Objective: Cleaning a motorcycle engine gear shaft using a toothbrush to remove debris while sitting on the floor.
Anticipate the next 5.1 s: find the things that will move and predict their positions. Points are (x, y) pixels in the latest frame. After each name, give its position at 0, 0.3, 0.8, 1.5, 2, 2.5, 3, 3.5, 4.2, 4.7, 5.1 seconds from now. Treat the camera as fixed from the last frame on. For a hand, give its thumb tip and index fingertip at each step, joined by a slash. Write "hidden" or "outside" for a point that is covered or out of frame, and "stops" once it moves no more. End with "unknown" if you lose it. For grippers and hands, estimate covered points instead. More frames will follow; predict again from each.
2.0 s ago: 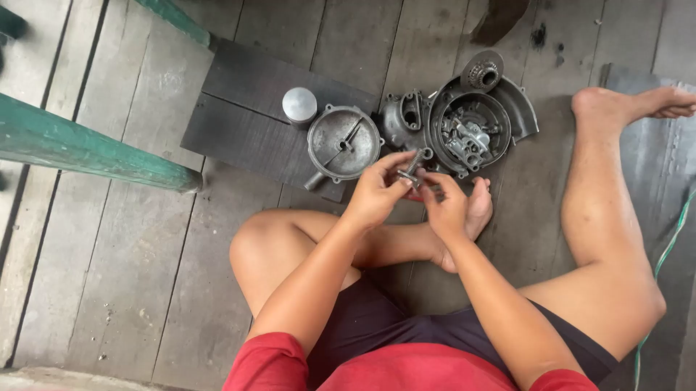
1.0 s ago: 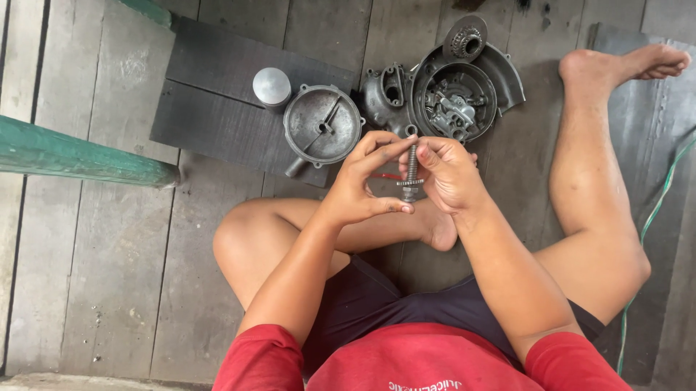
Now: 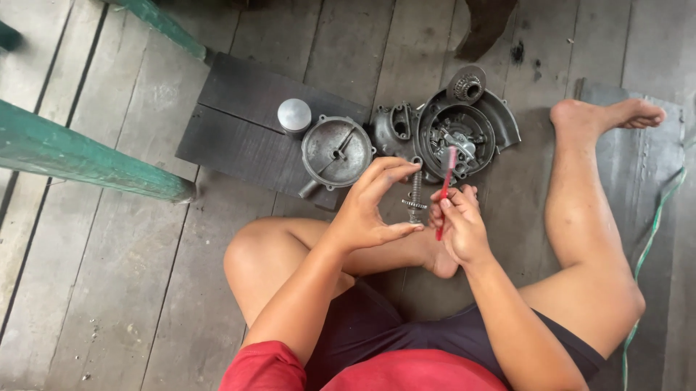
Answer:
metal gear shaft: (415, 198) (423, 219) (422, 228) (373, 219) (362, 216) (366, 212) (376, 218) (382, 229) (382, 231) (389, 229) (391, 226)
red toothbrush: (445, 193) (448, 198) (445, 215) (401, 216) (348, 228) (374, 214) (368, 248) (322, 262) (373, 256) (399, 254) (409, 239)
left hand: (426, 228)/(419, 167) (433, 249)/(429, 187) (425, 273)/(435, 194) (345, 223)/(381, 175) (322, 212)/(364, 163) (324, 208)/(366, 161) (355, 241)/(386, 180) (367, 277)/(397, 194) (367, 286)/(393, 198) (376, 277)/(398, 196) (381, 267)/(400, 191)
right hand: (443, 200)/(434, 195) (431, 213)/(414, 211) (431, 225)/(411, 228) (414, 218)/(393, 201) (405, 217)/(399, 208) (417, 211)/(413, 203) (410, 232)/(401, 220) (392, 232)/(383, 216) (406, 228)/(401, 228) (398, 240)/(395, 227) (395, 237)/(400, 236)

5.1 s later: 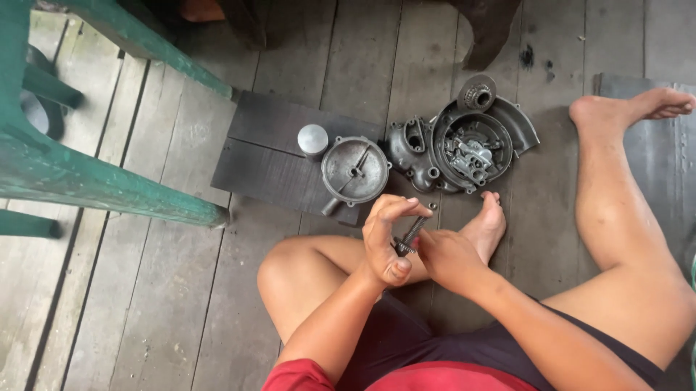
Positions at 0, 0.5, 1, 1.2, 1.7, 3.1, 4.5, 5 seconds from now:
metal gear shaft: (410, 236) (403, 233) (402, 241) (400, 237) (400, 233) (396, 223) stops
red toothbrush: (436, 242) (440, 232) (422, 233) (439, 245) (416, 238) (415, 239) (444, 211) (418, 235)
left hand: (402, 276)/(417, 202) (393, 263)/(411, 196) (384, 262)/(405, 202) (382, 257)/(404, 200) (359, 219)/(396, 185) (353, 203)/(395, 177) stops
right hand: (419, 248)/(424, 247) (430, 238)/(436, 242) (427, 232)/(417, 237) (446, 246)/(421, 247) (423, 230)/(415, 239) (419, 237)/(413, 246) (447, 218)/(439, 233) (420, 238)/(422, 240)

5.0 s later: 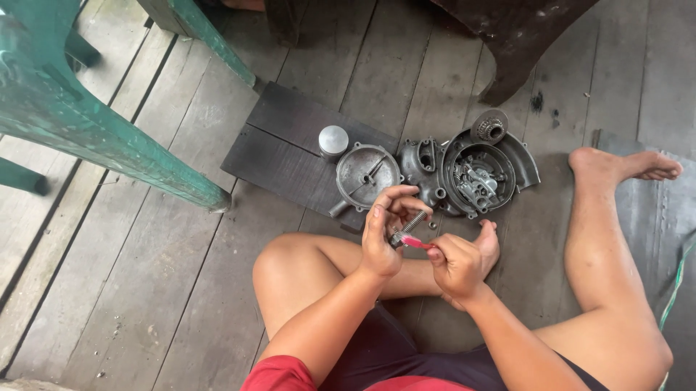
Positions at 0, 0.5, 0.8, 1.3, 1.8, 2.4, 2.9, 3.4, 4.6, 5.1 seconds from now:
metal gear shaft: (407, 229) (407, 228) (406, 227) (407, 231) (405, 231) (390, 218) (392, 213) (442, 262) hidden hidden
red toothbrush: (425, 247) (445, 227) (429, 242) (432, 245) (429, 239) (421, 224) (410, 231) (458, 281) hidden hidden
left hand: (372, 206)/(413, 189) (372, 204)/(410, 188) (372, 203)/(412, 188) (373, 206)/(413, 189) (373, 207)/(411, 193) (358, 196)/(396, 184) (366, 189)/(401, 184) (425, 232)/(453, 233) (502, 308)/(501, 272) (493, 293)/(504, 263)
right hand: (429, 249)/(427, 253) (447, 235)/(441, 241) (429, 249)/(431, 248) (431, 248)/(423, 247) (434, 245)/(427, 239) (420, 233)/(412, 229) (415, 237)/(407, 239) (462, 291)/(463, 306) (645, 184)/(685, 169) (651, 134)/(685, 177)

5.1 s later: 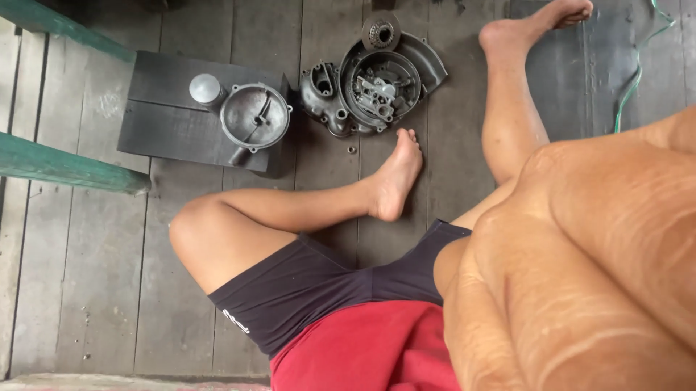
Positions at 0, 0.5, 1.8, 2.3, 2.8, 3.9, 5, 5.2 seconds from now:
metal gear shaft: hidden hidden (306, 150) (317, 157) (319, 155) (325, 177) stops
red toothbrush: hidden hidden (334, 172) (350, 175) (343, 167) (368, 188) (357, 190) (355, 189)
left hand: (398, 194)/(404, 163) (395, 124)/(407, 130) (272, 129)/(307, 112) (282, 133)/(322, 119) (311, 134)/(329, 146) (299, 154)/(327, 151) (297, 154)/(333, 149) (297, 153)/(334, 154)
right hand: outside/(572, 18) (487, 136)/(381, 88) (349, 177)/(340, 167) (362, 186)/(357, 177) (352, 177)/(346, 168) (369, 207)/(365, 190) (362, 203)/(365, 201) (362, 203)/(366, 204)

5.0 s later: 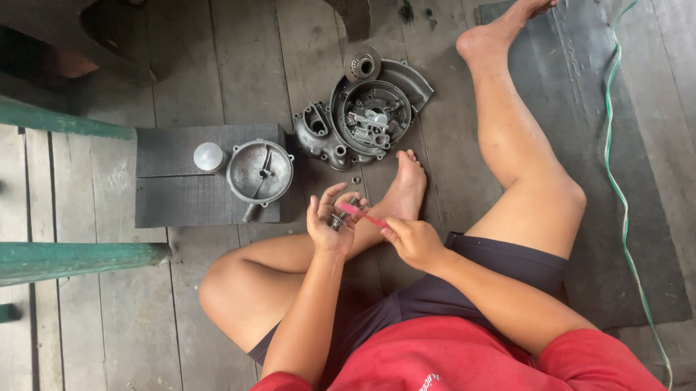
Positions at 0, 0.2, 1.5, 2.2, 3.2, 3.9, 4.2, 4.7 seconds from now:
metal gear shaft: (341, 216) (340, 213) (365, 223) (339, 212) (341, 206) stops
red toothbrush: (373, 220) (371, 220) (558, 297) (367, 226) (371, 219) (366, 219) (370, 217) (366, 221)
left hand: (309, 198)/(341, 185) (308, 196)/(343, 189) (337, 210)/(356, 188) (302, 202)/(329, 183) (305, 194)/(333, 176) stops
right hand: (381, 233)/(383, 229) (381, 233)/(384, 232) (515, 282)/(495, 257) (376, 230)/(374, 225) (375, 226)/(375, 219) (374, 222)/(376, 215) (371, 223)/(374, 221) (371, 220)/(371, 221)

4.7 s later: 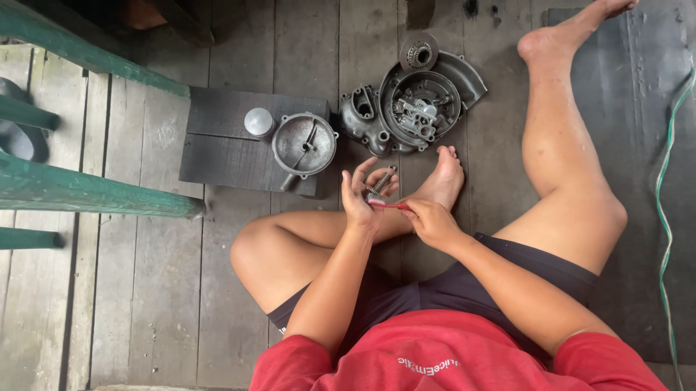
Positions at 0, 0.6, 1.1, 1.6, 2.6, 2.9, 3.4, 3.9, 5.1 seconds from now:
metal gear shaft: (378, 186) (375, 186) (376, 187) (375, 187) (375, 187) (375, 186) (375, 185) (376, 188) (411, 193)
red toothbrush: (398, 206) (398, 199) (401, 196) (406, 197) (408, 189) (401, 199) (399, 205) (401, 209) (436, 171)
left hand: (341, 171)/(373, 158) (340, 170)/(371, 158) (341, 171)/(372, 158) (341, 170)/(373, 159) (340, 171)/(373, 159) (340, 170)/(374, 157) (340, 170)/(374, 158) (341, 171)/(374, 158) (405, 212)/(410, 164)
right hand: (403, 207)/(402, 207) (405, 203)/(402, 208) (404, 206)/(404, 207) (411, 206)/(410, 208) (407, 204)/(408, 204) (409, 205)/(410, 204) (408, 213)/(412, 212) (408, 217)/(414, 216) (417, 186)/(417, 197)

